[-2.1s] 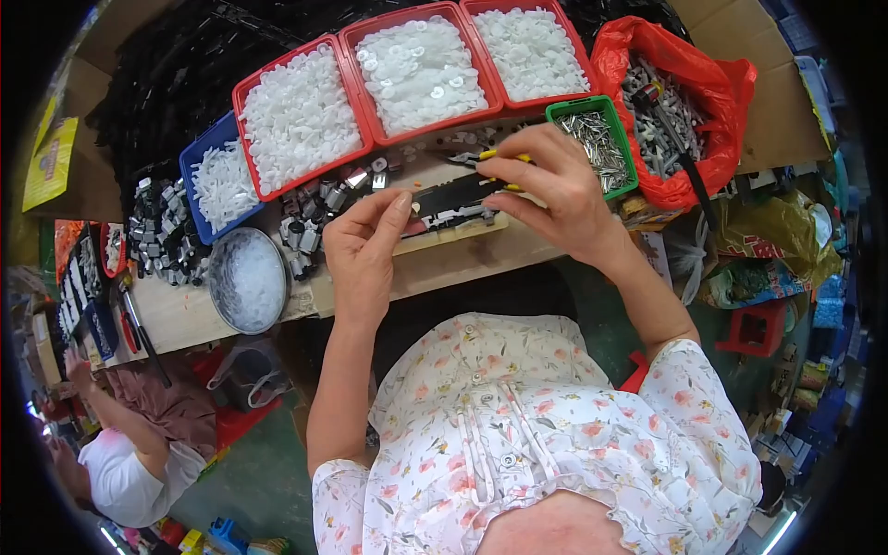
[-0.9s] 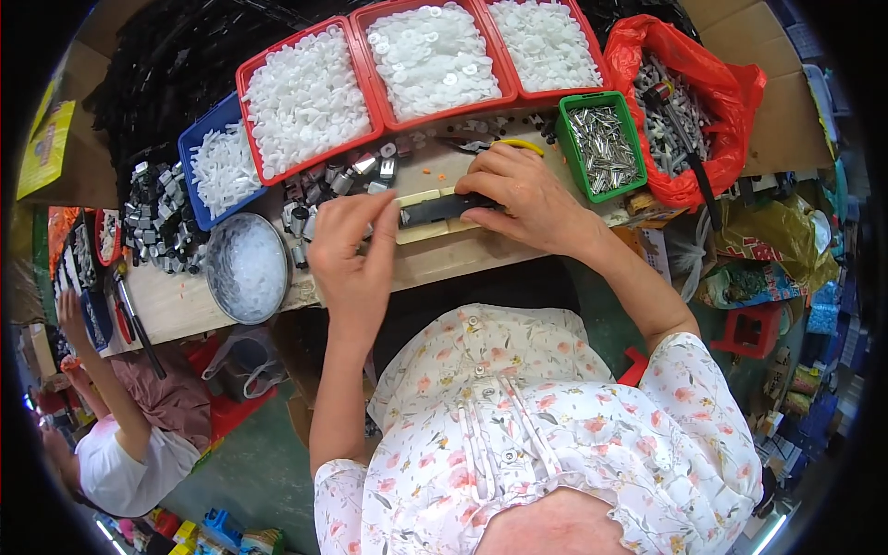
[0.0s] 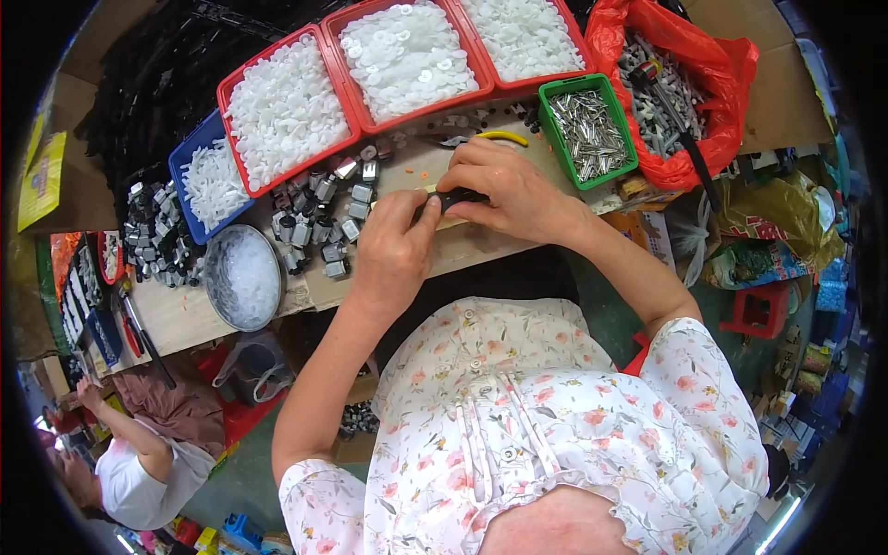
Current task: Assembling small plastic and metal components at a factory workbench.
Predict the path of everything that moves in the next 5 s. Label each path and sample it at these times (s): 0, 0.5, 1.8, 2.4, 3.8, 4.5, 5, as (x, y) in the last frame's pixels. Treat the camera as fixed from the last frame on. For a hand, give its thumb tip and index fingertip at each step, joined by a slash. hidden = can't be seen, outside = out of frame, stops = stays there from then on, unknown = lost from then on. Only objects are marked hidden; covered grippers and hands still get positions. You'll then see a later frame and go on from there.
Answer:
small hammer with black grip: (679, 122) (679, 122) (679, 122) (679, 122) (679, 122) (649, 126) (568, 179)
black plastic housing cover: (451, 198) (449, 198) (450, 198) (434, 205) (452, 194) stops
left hand: (428, 227)/(434, 201) (429, 224)/(434, 201) (426, 224)/(436, 201) (401, 234)/(396, 208) (439, 228)/(438, 197) (433, 217)/(429, 193) (436, 216)/(438, 191)
right hand: (457, 214)/(450, 187) (457, 213)/(450, 186) (461, 218)/(450, 190) (455, 214)/(450, 187) (598, 110)/(598, 85) (658, 134)/(654, 119) (557, 202)/(551, 168)

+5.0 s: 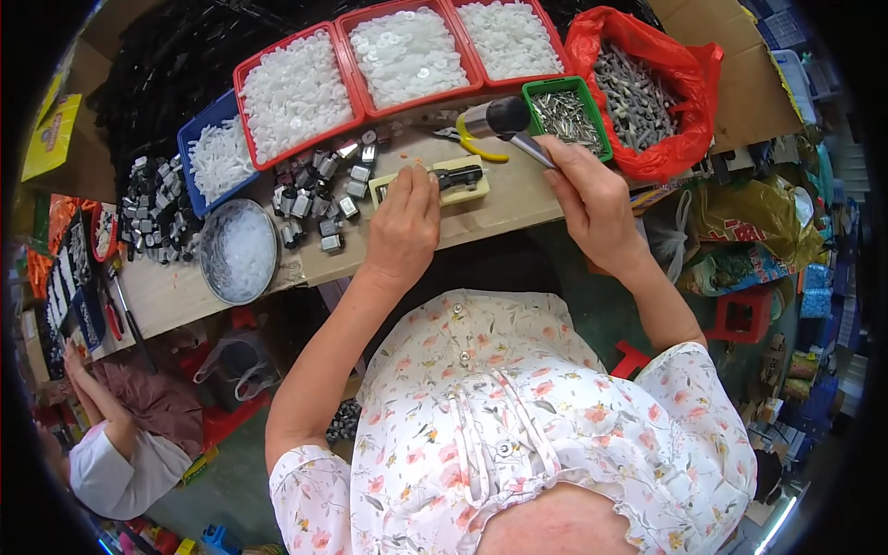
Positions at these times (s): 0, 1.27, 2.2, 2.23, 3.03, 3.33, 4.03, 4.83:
small hammer with black grip: (547, 158) (487, 168) (479, 178) (480, 175) (551, 176) (583, 119) (631, 109) (631, 109)
black plastic housing cover: (444, 178) (428, 182) (431, 184) (430, 183) (442, 178) (447, 178) (404, 172) (402, 183)
black housing with motor and gears: (447, 183) (431, 187) hidden hidden (446, 183) (449, 184) (400, 174) (398, 186)
left hand: (427, 199)/(430, 175) (443, 227)/(441, 194) (422, 217)/(416, 192) (422, 216)/(416, 191) (433, 206)/(430, 183) (431, 200)/(432, 171) (388, 132)/(389, 124) (368, 114)/(385, 143)
right hand: (538, 180)/(532, 149) (492, 182)/(469, 146) (502, 175)/(491, 142) (501, 179)/(490, 149) (548, 190)/(545, 164) (590, 130)/(590, 110) (465, 201)/(463, 177) (438, 220)/(430, 186)

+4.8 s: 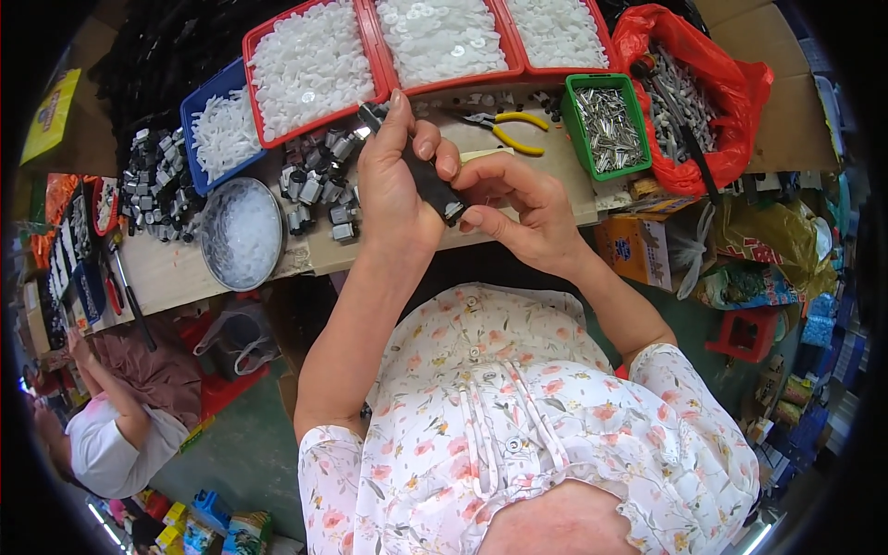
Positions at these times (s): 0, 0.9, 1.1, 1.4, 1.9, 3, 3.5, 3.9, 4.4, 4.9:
yellow-handled pliers: (497, 125) (497, 125) (498, 124) (504, 129) (514, 159) (524, 209) (513, 141) (451, 224) (465, 222) (457, 210)
black plastic housing cover: (425, 175) (409, 196) (427, 213) (430, 190) (416, 191) (451, 260) (344, 315) (364, 258) (384, 247) (362, 289)
black housing with motor and gears: (420, 178) (406, 198) (427, 217) (433, 188) (419, 187) (456, 256) (348, 313) (369, 255) (390, 243) (367, 285)
left hand: (391, 92)/(408, 127) (378, 130)/(402, 164) (405, 152)/(426, 173) (452, 184)/(443, 168) (439, 188)/(429, 173) (447, 222)/(477, 257) (359, 320)/(355, 312) (392, 262)/(379, 230) (417, 252)/(401, 223) (375, 300)/(364, 275)
right hand: (463, 220)/(457, 179) (479, 220)/(479, 187) (522, 149)/(522, 131) (527, 149)/(520, 136) (535, 178)/(516, 163) (543, 216)/(532, 206) (529, 161)/(521, 145) (483, 232)/(450, 212) (483, 233)/(479, 220) (490, 213)/(474, 203)

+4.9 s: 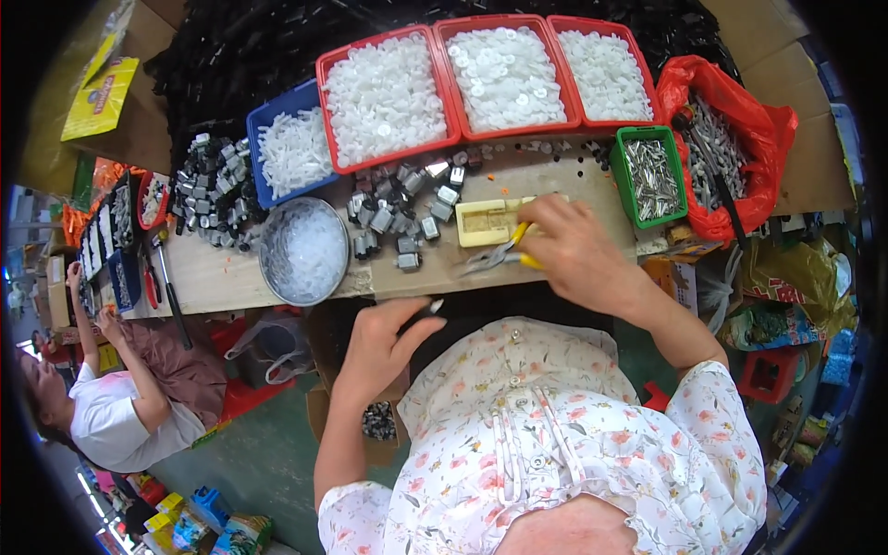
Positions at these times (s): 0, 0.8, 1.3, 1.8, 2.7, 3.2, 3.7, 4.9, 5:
yellow-handled pliers: (515, 250) (545, 169) stops
black plastic housing half: hidden hidden (375, 27) (509, 220) (498, 217) (519, 218) stops
small silver motor: hidden hidden hidden hidden (415, 269) (471, 221) (481, 233) (477, 220) (478, 222)
left hand: (431, 327)/(422, 302) (350, 7)/(336, 18) outside (503, 196)/(499, 186) (419, 279)/(414, 255) (479, 229)/(474, 208) (470, 228)/(456, 230) (476, 243)/(468, 220) (460, 222)/(455, 201)
right hand: (544, 254)/(531, 245) (574, 199)/(559, 168) (581, 190)/(561, 153) (561, 232)/(550, 220) (550, 228)/(538, 218) (515, 245)/(516, 215) (488, 245)/(484, 221) (576, 192)/(575, 170) (631, 173)/(634, 155)

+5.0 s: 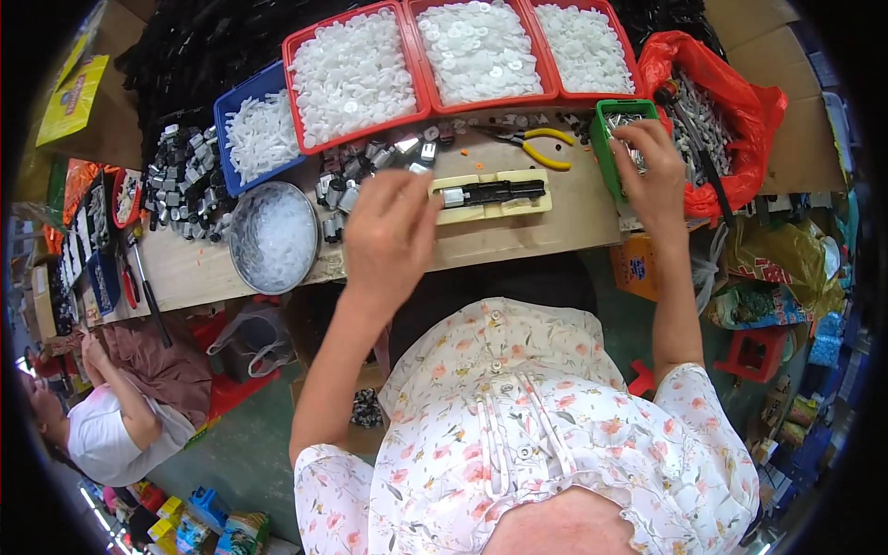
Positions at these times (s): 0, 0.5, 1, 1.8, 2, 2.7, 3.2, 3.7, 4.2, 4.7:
small white plastic gear: hidden hidden (385, 65) (476, 148) (481, 161) (467, 172) (483, 190) (472, 193) stops
thin metal axle pin: hidden hidden hidden (489, 151) (486, 157) (469, 178) (479, 188) (473, 197) (468, 199) hidden
left hand: (433, 199)/(426, 177) (390, 84)/(396, 71) (387, 70)/(380, 61) (461, 146)/(466, 136) (459, 157)/(466, 151) (444, 164)/(448, 163) (485, 203)/(476, 174) (472, 219)/(462, 192) (469, 225)/(471, 203) (471, 224)/(470, 205)
right hand: (613, 147)/(615, 129) (639, 145)/(642, 138) (653, 135)/(657, 130) (496, 145)/(500, 141) (492, 155)/(496, 149) (479, 175)/(481, 163) (494, 194)/(495, 183) (490, 192)/(487, 183) (482, 194)/(481, 183) (587, 145)/(589, 134)

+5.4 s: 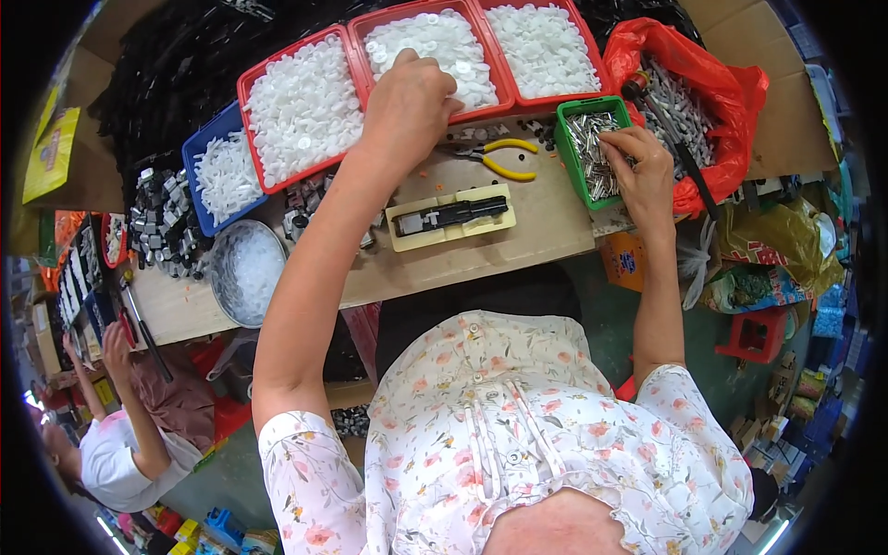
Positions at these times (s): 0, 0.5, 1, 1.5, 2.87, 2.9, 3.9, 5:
round white plastic gear: hidden (451, 94) (445, 162) (451, 170) (434, 217) (434, 217) (438, 217) hidden
thin metal axle pin: hidden (548, 132) (453, 162) (454, 179) (438, 220) (438, 221) hidden hidden
left hand: (447, 100)/(447, 93) (450, 101)/(447, 93) (446, 164)/(444, 151) (438, 185)/(437, 166) (431, 248)/(429, 228) (433, 249)/(433, 230) (448, 254)/(446, 230) (579, 82)/(582, 76)
right hand: (608, 144)/(607, 134) (565, 142)/(562, 127) (463, 164)/(455, 149) (463, 182)/(460, 161) (459, 221)/(455, 214) (459, 222)/(456, 215) (586, 151)/(585, 135) (607, 139)/(613, 135)

